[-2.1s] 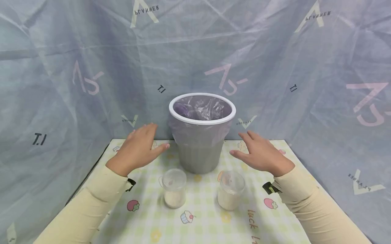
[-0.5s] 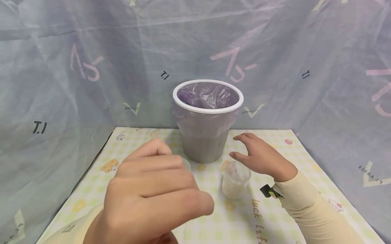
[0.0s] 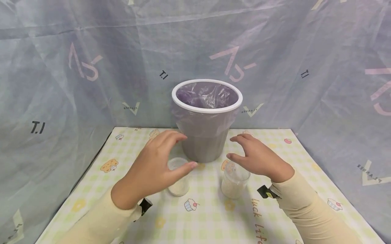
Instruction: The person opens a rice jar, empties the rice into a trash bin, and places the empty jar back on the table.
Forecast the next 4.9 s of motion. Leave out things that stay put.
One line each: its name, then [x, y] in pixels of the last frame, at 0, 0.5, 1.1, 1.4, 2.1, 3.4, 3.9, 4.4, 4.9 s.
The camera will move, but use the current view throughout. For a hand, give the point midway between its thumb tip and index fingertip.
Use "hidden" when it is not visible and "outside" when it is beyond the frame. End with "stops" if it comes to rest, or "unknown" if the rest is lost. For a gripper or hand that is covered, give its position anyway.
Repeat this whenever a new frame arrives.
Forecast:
clear plastic rice jar: [178, 179] [178, 179] [178, 178] [178, 178] [179, 176] [189, 148] [195, 152] [200, 158] [203, 160]
clear plastic jar lid: [178, 166] [178, 166] [178, 168] [178, 167] [179, 166] [193, 140] [199, 147] [205, 150] [209, 151]
left hand: [191, 153] [175, 160] [178, 169] [180, 172] [183, 173] [193, 149] [197, 154] [201, 157] [204, 160]

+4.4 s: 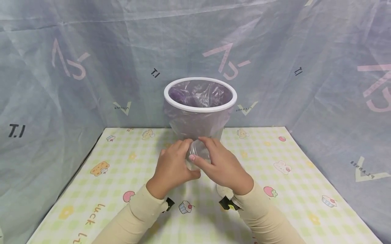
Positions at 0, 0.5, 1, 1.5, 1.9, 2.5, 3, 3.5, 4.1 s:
clear plastic rice jar: [193, 159] [196, 162] [197, 162] [197, 164] stops
left hand: [195, 158] [198, 161] [199, 162] [200, 163] [200, 163] [201, 163] [201, 163] stops

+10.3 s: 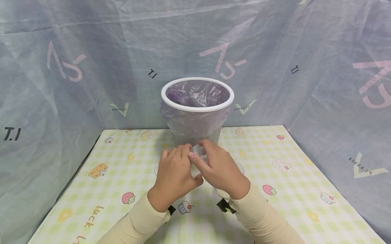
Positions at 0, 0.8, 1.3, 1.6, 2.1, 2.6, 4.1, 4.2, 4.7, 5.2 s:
left hand: [195, 163] [196, 165] [198, 167] [197, 168] [195, 163] [195, 163] [198, 172] [199, 172] [193, 163] [193, 163]
right hand: [194, 150] [193, 152] [193, 156] [192, 157] [195, 147] [194, 150] [191, 158] [190, 159] [191, 151] [193, 151]

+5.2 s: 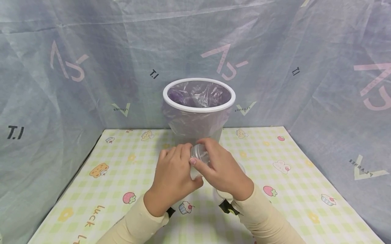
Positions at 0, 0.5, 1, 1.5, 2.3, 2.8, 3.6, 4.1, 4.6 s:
clear plastic rice jar: [195, 165] [194, 166] [193, 168] [193, 167] [190, 162] [186, 157] [181, 149] [178, 147] [178, 147]
left hand: [195, 163] [196, 166] [198, 168] [198, 167] [195, 164] [191, 159] [184, 152] [180, 149] [181, 148]
right hand: [195, 152] [194, 154] [192, 157] [192, 156] [196, 154] [196, 153] [196, 151] [195, 151] [189, 158]

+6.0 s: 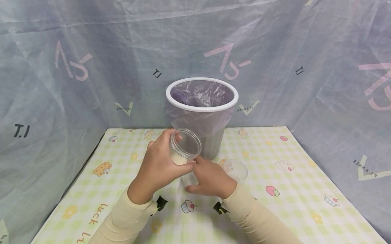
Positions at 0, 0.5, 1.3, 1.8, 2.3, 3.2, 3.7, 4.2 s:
right hand: [185, 178] [184, 181] [185, 183] [185, 185] [185, 185] [182, 176] [188, 159] [195, 145]

